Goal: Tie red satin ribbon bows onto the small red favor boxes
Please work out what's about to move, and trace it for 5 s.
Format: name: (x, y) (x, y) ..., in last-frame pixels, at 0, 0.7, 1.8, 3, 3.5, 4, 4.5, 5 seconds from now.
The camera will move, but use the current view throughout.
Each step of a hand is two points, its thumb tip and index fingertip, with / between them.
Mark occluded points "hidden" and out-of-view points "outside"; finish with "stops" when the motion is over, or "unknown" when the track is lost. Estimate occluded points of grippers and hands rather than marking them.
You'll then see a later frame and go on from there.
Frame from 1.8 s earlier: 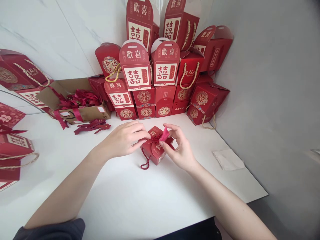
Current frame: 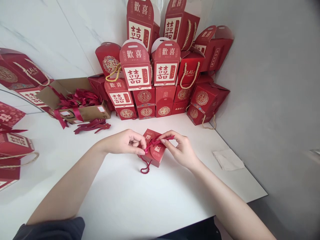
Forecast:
left hand: (146, 151)/(142, 152) (148, 144)/(140, 155) (156, 149)/(142, 147) (156, 151)/(137, 146) (150, 152)/(139, 146) (150, 147)/(140, 146) (153, 146)/(136, 143) (153, 141)/(138, 143)
right hand: (163, 140)/(159, 140) (163, 141)/(158, 141) (156, 138)/(149, 131) (159, 137)/(166, 145) (160, 137)/(166, 145) (164, 135)/(166, 140) (167, 141)/(172, 159) (166, 152)/(170, 162)

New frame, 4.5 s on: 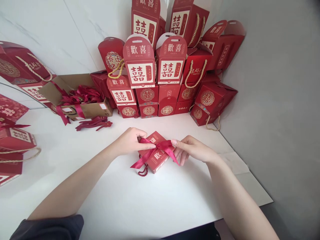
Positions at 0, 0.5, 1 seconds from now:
right hand: (169, 142)/(174, 160) (169, 153)/(172, 163) (184, 155)/(184, 159)

